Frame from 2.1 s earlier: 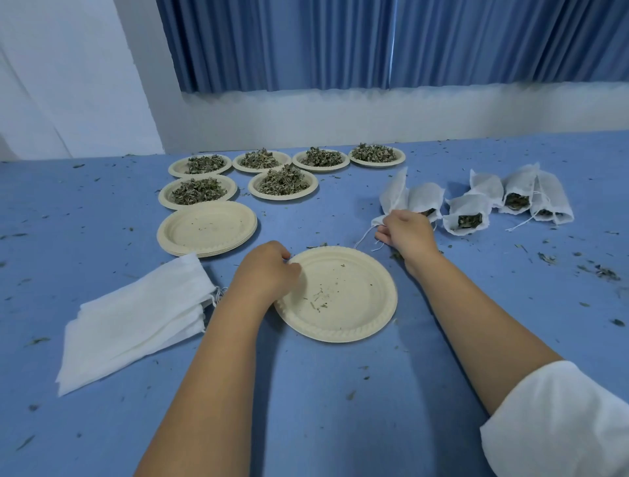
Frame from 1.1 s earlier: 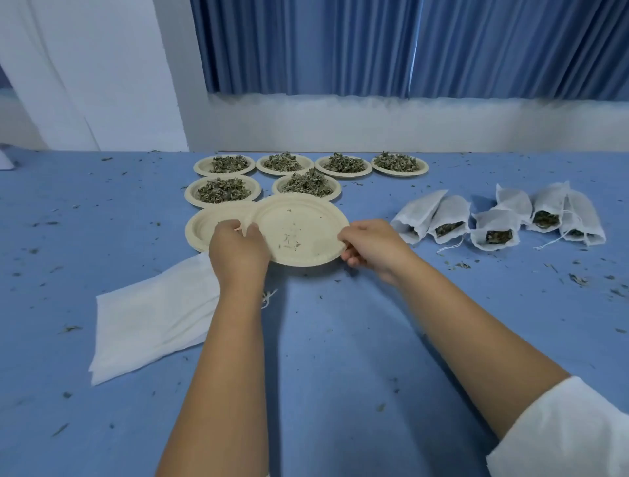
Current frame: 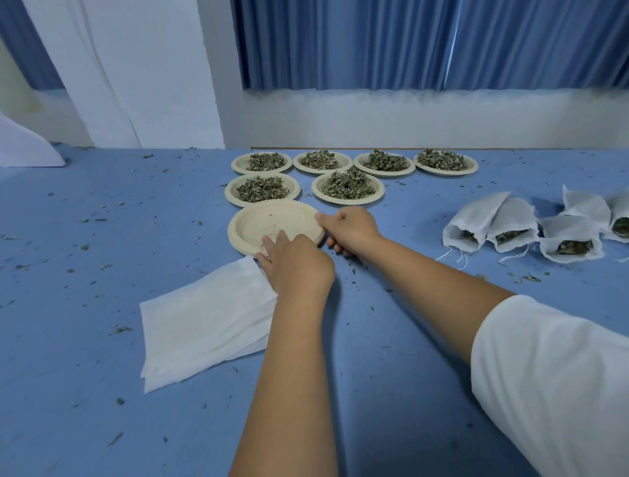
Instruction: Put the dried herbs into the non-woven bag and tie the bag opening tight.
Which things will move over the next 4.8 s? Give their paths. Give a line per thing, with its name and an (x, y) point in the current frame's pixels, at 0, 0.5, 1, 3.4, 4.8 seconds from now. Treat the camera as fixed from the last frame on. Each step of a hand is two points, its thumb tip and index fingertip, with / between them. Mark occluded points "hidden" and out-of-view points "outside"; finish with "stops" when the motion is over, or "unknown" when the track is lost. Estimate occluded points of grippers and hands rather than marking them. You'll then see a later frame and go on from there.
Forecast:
paper plate of dried herbs: (348, 188) (348, 188) (368, 221) (399, 292) (399, 292)
white non-woven drawstring bag: (206, 313) (206, 313) (206, 313) (338, 206) (333, 220)
left hand: (307, 250)/(303, 250) (306, 245)/(297, 239) (315, 237)/(314, 220) (320, 234)/(326, 234) (363, 219)/(362, 222)
right hand: (317, 215)/(330, 238) (345, 219)/(353, 217) (372, 245)/(370, 239) (365, 203)/(370, 225) (366, 216)/(358, 232)

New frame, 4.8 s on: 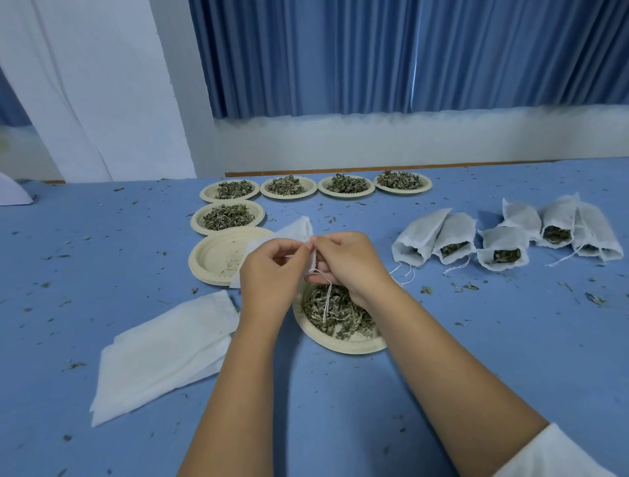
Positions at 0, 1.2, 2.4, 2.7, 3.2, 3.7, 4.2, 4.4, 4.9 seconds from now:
white non-woven drawstring bag: (285, 244) (233, 225) (267, 267) (270, 268) (277, 271) (294, 271) (291, 273) (274, 258) (276, 275)
clump of dried herbs: hidden hidden (343, 285) (334, 281) (335, 272) (343, 232) (328, 254) (326, 260) (333, 268)
left hand: (307, 242)/(307, 245) (265, 233)/(269, 223) (294, 260)/(303, 268) (296, 262)/(307, 273) (304, 260)/(307, 257) (308, 258)/(318, 263) (304, 259)/(317, 264) (304, 252)/(316, 260) (322, 258)/(331, 262)
right hand: (312, 239)/(305, 254) (285, 260)/(280, 259) (339, 286)/(333, 276) (333, 286)/(331, 271) (335, 270)/(337, 254) (346, 226)/(352, 212) (328, 251)/(335, 238) (327, 264)/(331, 251) (335, 275)/(325, 271)

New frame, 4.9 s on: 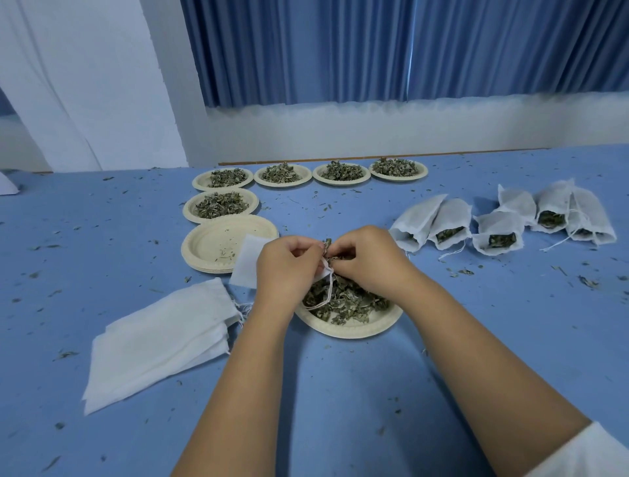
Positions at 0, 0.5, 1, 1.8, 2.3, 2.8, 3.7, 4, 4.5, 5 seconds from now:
white non-woven drawstring bag: (270, 262) (277, 259) (304, 246) (320, 253) (322, 256) (303, 258) (330, 261) (327, 263) (323, 263) (316, 258)
left hand: (318, 244)/(327, 247) (316, 238)/(323, 240) (324, 240)/(330, 246) (312, 238)/(316, 244) (315, 240)/(319, 242) (336, 249)/(340, 253) (330, 243)/(330, 245) (320, 241)/(325, 244) (314, 242)/(321, 245) (303, 239)/(309, 244)
right hand: (330, 261)/(321, 257) (326, 252)/(335, 238) (325, 256)/(333, 254) (337, 242)/(339, 241) (328, 254)/(335, 246) (339, 261)/(336, 258) (341, 246)/(348, 241) (335, 256)/(336, 248) (326, 251)/(333, 248) (337, 264)/(333, 261)

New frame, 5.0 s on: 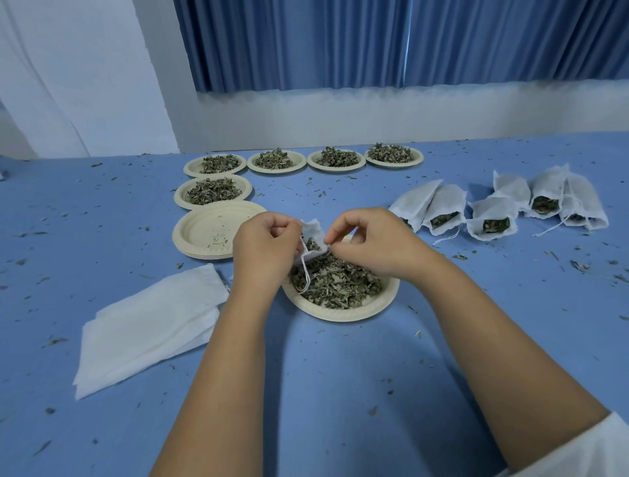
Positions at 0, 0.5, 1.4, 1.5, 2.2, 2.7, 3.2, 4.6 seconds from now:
white non-woven drawstring bag: (310, 242) (304, 240) (312, 250) (314, 250) (309, 255) (310, 259) (311, 255) (315, 253)
clump of dried herbs: hidden (337, 270) (336, 215) (333, 213) (326, 237) (325, 242) (328, 237) hidden
left hand: (296, 223)/(302, 228) (290, 226)/(297, 230) (307, 226)/(313, 232) (308, 227)/(314, 232) (303, 230)/(311, 232) (308, 233)/(317, 239) (309, 226)/(317, 230) (310, 231)/(320, 231)
right hand: (330, 248)/(327, 245) (330, 281)/(319, 271) (324, 214)/(331, 199) (326, 210)/(334, 194) (330, 245)/(321, 237) (328, 242)/(314, 233) (318, 240)/(326, 230) (323, 249)/(321, 247)

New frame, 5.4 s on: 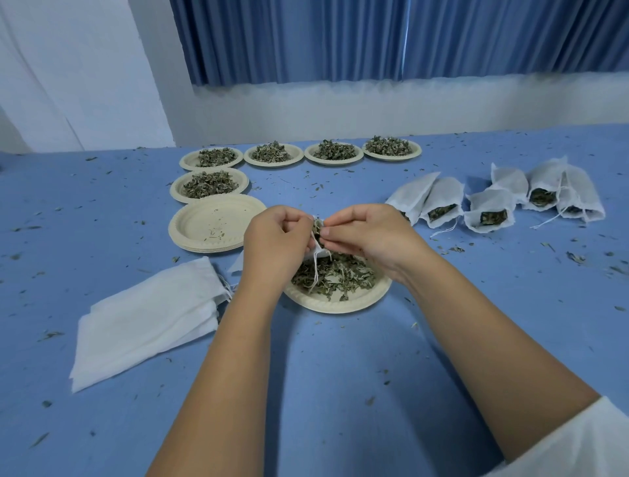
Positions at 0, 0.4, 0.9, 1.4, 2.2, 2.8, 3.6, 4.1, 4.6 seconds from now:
white non-woven drawstring bag: (313, 244) (322, 241) (318, 232) (332, 241) (330, 242) (299, 228) (300, 226) (314, 240) (316, 248)
clump of dried herbs: hidden hidden hidden hidden hidden (331, 265) (341, 217) (324, 215) (334, 237)
left hand: (304, 218)/(311, 221) (313, 220)/(321, 221) (302, 214)/(310, 215) (330, 223)/(337, 227) (330, 224)/(338, 227) (278, 205)/(286, 203) (277, 204)/(286, 204) (296, 209)/(306, 209) (317, 222)/(326, 225)
right hand: (320, 235)/(324, 228) (316, 240)/(319, 232) (321, 227)/(317, 225) (328, 241)/(335, 239) (325, 238)/(328, 245) (316, 284)/(312, 256) (331, 207)/(337, 206) (318, 209)/(320, 207) (332, 244)/(328, 236)

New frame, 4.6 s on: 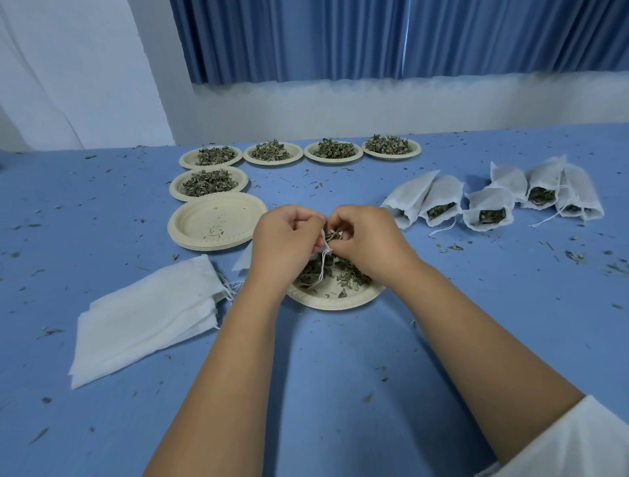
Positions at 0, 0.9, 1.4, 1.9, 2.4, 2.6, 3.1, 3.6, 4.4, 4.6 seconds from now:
white non-woven drawstring bag: (314, 246) (313, 243) (310, 231) (313, 235) (331, 239) (328, 237) (327, 238) (292, 225) (297, 227) (299, 224)
clump of dried herbs: hidden hidden hidden hidden hidden hidden hidden hidden (323, 257) (334, 239)
left hand: (316, 220)/(324, 223) (309, 216)/(317, 220) (296, 209)/(304, 214) (305, 213)/(312, 217) (330, 216)/(336, 223) (321, 215)/(327, 219) (325, 217)/(330, 222) (275, 200)/(282, 201) (281, 204)/(288, 204) (281, 203)/(288, 201)
right hand: (331, 242)/(326, 234) (320, 230)/(316, 224) (321, 240)/(329, 233) (316, 236)/(319, 228) (314, 244)/(318, 245) (315, 241)/(315, 242) (317, 246)/(317, 235) (329, 213)/(321, 233) (310, 265)/(307, 253) (315, 239)/(318, 230)

